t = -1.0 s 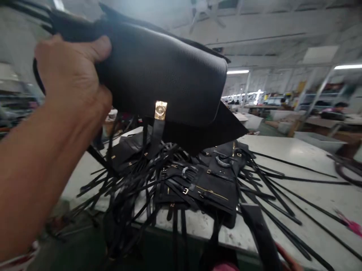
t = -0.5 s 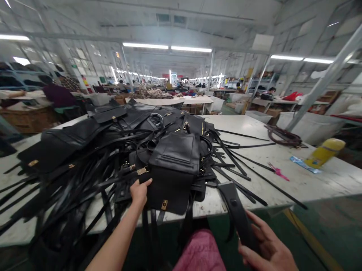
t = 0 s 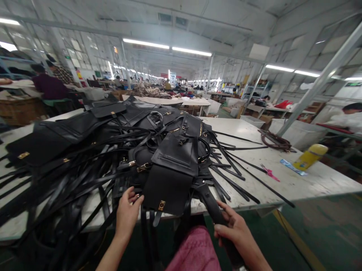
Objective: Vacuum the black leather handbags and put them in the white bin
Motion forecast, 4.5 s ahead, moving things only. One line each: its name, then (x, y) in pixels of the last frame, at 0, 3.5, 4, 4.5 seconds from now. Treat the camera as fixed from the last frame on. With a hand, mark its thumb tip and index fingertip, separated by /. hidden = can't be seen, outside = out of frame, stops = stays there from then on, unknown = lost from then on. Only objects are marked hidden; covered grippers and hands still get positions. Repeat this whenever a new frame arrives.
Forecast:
black leather handbag with gold clasp: (173, 167) hidden hidden (163, 179)
black vacuum nozzle with hose: (219, 221) hidden hidden (197, 199)

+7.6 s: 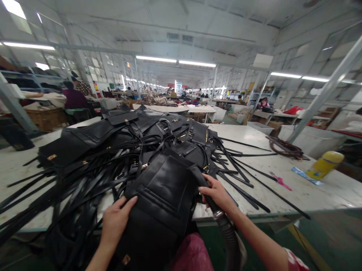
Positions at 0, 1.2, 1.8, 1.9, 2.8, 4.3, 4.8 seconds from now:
black leather handbag with gold clasp: (163, 199) hidden (169, 199) (170, 198) (173, 196) hidden hidden
black vacuum nozzle with hose: (208, 194) (205, 172) (225, 187) (230, 189) (222, 179) (183, 171) (184, 157)
right hand: (199, 191)/(198, 177) (203, 165)/(202, 161) (221, 185)/(221, 175) (225, 188)/(223, 177) (216, 175)/(213, 167) (179, 169)/(177, 164) (180, 153)/(182, 148)

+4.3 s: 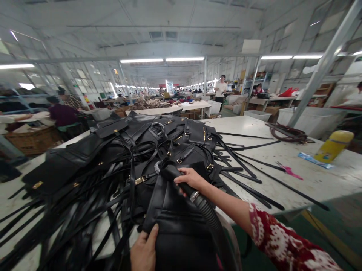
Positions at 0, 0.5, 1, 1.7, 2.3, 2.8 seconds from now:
black leather handbag with gold clasp: hidden hidden (62, 121) (159, 191) (159, 197) hidden
black vacuum nozzle with hose: (181, 181) (181, 164) (223, 195) (220, 208) (201, 173) (192, 184)
right hand: (176, 181)/(174, 173) (176, 160)/(178, 153) (218, 193)/(216, 175) (216, 211)/(211, 189) (197, 168)/(198, 166) (187, 183)/(183, 173)

